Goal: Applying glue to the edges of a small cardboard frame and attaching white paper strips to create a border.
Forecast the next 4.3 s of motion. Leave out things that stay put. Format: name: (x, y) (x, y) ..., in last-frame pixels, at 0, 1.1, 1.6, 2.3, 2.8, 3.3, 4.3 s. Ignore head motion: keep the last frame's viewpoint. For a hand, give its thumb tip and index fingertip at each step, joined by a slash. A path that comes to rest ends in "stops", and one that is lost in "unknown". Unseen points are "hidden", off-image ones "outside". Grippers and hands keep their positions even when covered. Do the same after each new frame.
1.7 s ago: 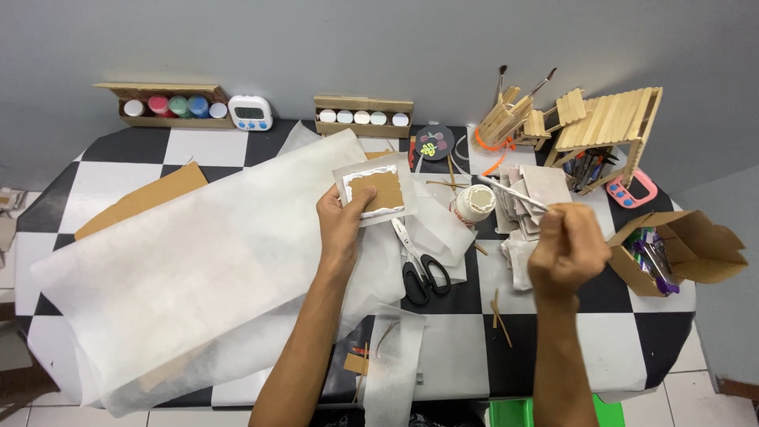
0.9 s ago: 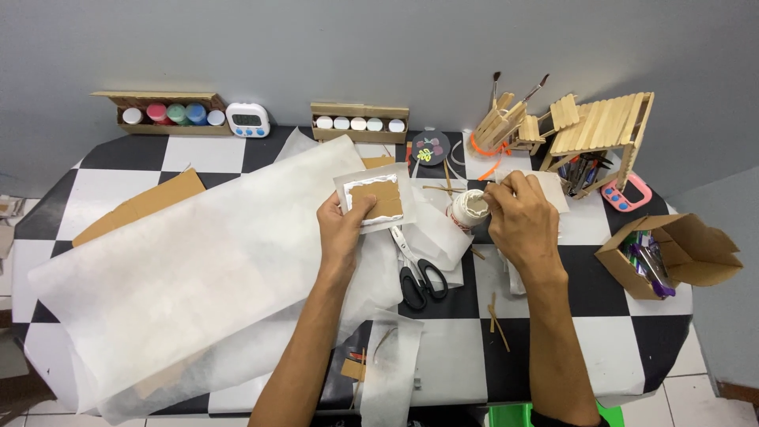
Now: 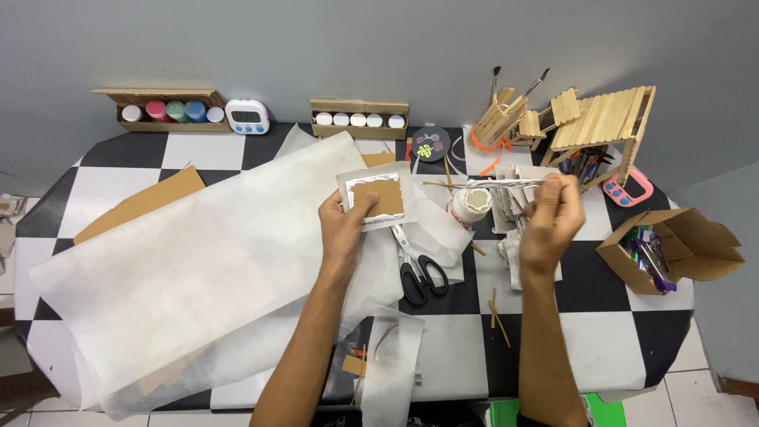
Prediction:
glue-coated wooden stick: (504, 183) (429, 198) (431, 206) (414, 204) (407, 215) (514, 194) (518, 195)
right hand: (558, 178)/(536, 185) (462, 174)/(455, 184) (466, 188)/(457, 198) (431, 223)/(431, 224) (429, 239)/(421, 241) (553, 191)/(542, 197) (572, 192)/(558, 202)

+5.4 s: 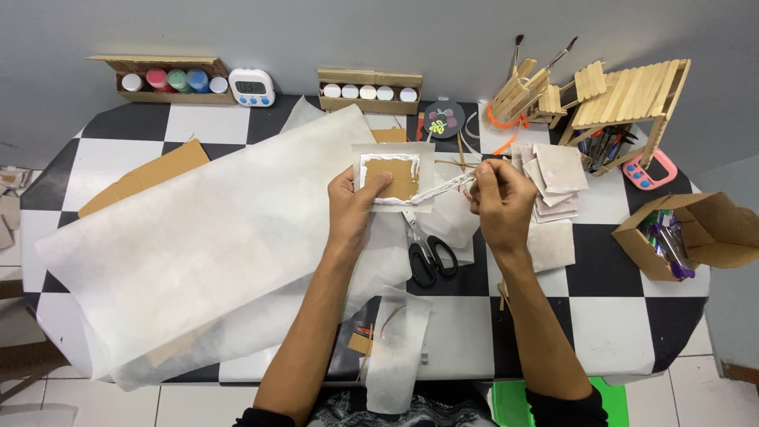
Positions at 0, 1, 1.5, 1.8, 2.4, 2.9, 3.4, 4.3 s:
cardboard square with white paper backing: (390, 178) (374, 171) (370, 169) (375, 170) (379, 171) (382, 173) stops
glue-coated wooden stick: (444, 187) (414, 182) (419, 199) (519, 174) (501, 174) (545, 169) (531, 169) (462, 172)
left hand: (394, 173)/(388, 168) (377, 167)/(372, 163) (372, 166)/(367, 162) (379, 166)/(374, 161) (384, 168)/(377, 162) (386, 169)/(379, 166) stops
right hand: (484, 163)/(471, 173) (435, 216)/(425, 213) (437, 229)/(429, 224) (569, 188)/(557, 188) (511, 168)/(512, 174) (599, 163)/(592, 173) (576, 161)/(561, 171) (504, 176)/(490, 179)

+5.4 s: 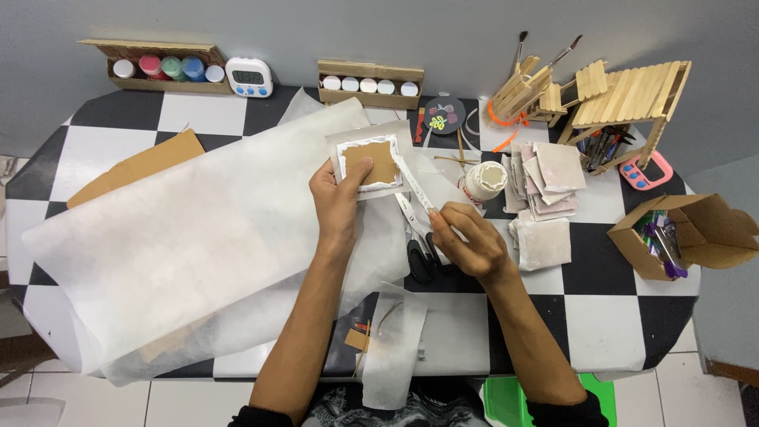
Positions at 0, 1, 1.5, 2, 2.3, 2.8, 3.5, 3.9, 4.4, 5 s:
cardboard square with white paper backing: (369, 163) (380, 167) (382, 169) (378, 168) (375, 166) (373, 165) (389, 173) (393, 172) (393, 170) (404, 182)
glue-coated wooden stick: (414, 185) (440, 183) (443, 180) (421, 174) (414, 183) (502, 183) (498, 172) stops
left hand: (373, 158)/(367, 156) (384, 162)/(376, 159) (387, 163)/(379, 160) (382, 161)/(376, 158) (379, 161)/(374, 159) (375, 162)/(370, 158) (394, 168)/(387, 164) (398, 165)/(388, 160) (402, 165)/(390, 157) (415, 176)/(400, 166)
right hand: (433, 219)/(427, 217) (481, 183)/(469, 183) (485, 181)/(475, 179) (440, 208)/(434, 210) (431, 221)/(424, 219) (542, 204)/(532, 199) (514, 181)/(507, 164) (441, 174)/(479, 129) (405, 164)/(430, 114) (415, 175)/(433, 139)

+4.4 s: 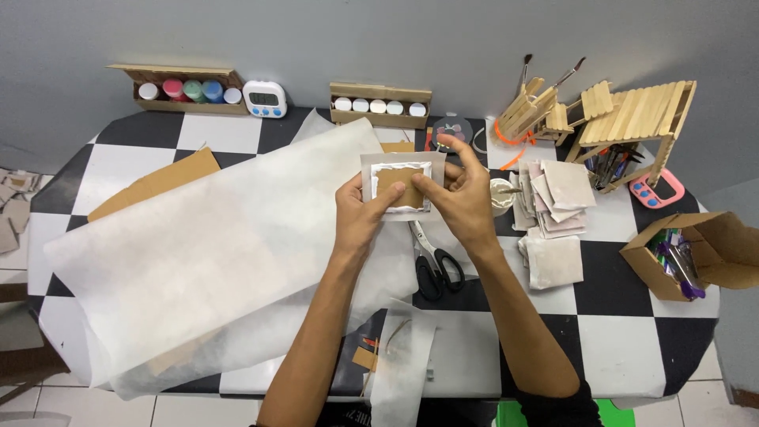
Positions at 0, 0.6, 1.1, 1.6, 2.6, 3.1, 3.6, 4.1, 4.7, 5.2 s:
cardboard square with white paper backing: (401, 186) (412, 198) (419, 201) (421, 203) (421, 204) (419, 209) (424, 211) (396, 183) (410, 189) (423, 204)
left hand: (410, 181)/(398, 174) (423, 192)/(408, 182) (431, 197)/(416, 186) (426, 194)/(415, 184) (425, 197)/(419, 180) (422, 205)/(412, 188) (421, 214)/(411, 192) (391, 184)/(403, 180) (403, 192)/(395, 176) (422, 200)/(416, 184)
right hand: (413, 180)/(437, 133) (423, 191)/(441, 157) (430, 197)/(446, 165) (431, 197)/(447, 170) (433, 194)/(444, 171) (431, 199)/(445, 166) (425, 209)/(450, 159) (516, 179)/(495, 186) (447, 181)/(477, 153) (422, 198)/(439, 159)

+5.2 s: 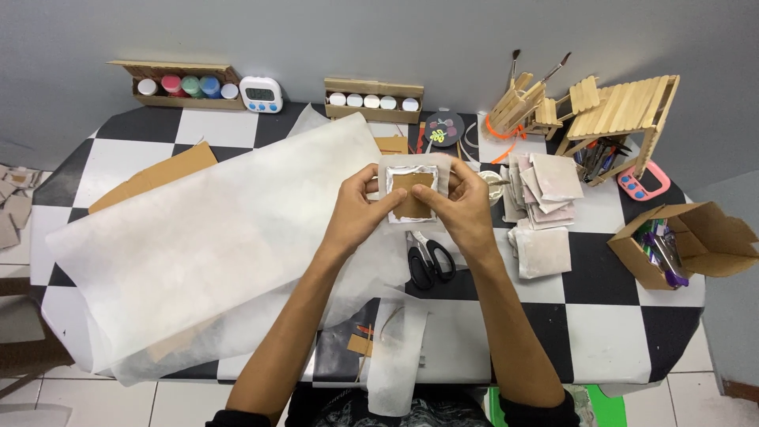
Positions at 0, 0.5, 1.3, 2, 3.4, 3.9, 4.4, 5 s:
cardboard square with white paper backing: (412, 195) (410, 199) (414, 212) (415, 218) (422, 216) (425, 207) (428, 216) (425, 201)
left hand: (410, 190)/(404, 175) (408, 192)/(401, 181) (407, 203)/(399, 181) (402, 207)/(396, 185) (416, 210)/(407, 200) (409, 202)/(399, 201) (399, 208)/(407, 201) (395, 201)/(398, 198)
right hand: (410, 188)/(427, 151) (409, 192)/(420, 162) (416, 208)/(426, 175) (424, 213)/(432, 186) (419, 190)/(436, 169) (421, 199)/(438, 162) (421, 211)/(432, 161) (424, 194)/(455, 148)

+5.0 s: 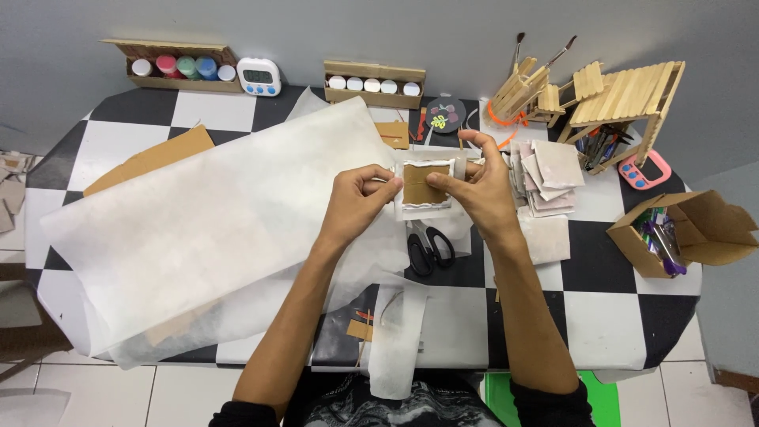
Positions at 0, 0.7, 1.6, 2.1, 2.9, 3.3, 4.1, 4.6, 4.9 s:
cardboard square with white paper backing: (427, 185) (422, 190) (433, 172) (435, 168) (430, 169) (437, 160) (434, 176) (435, 206) (434, 214)
left hand: (397, 185)/(400, 182) (389, 167)/(396, 184) (404, 181)/(403, 198) (396, 190)/(407, 177) (398, 188)/(399, 176) (395, 189)/(390, 155) (397, 186)/(371, 138) (411, 192)/(400, 147) (421, 199)/(416, 158)
right hand: (427, 178)/(459, 131) (421, 187)/(448, 141) (433, 168)/(467, 128) (440, 163)/(469, 129) (434, 164)/(465, 127) (443, 158)/(473, 130) (436, 174)/(465, 139) (448, 183)/(456, 137) (430, 192)/(441, 151)

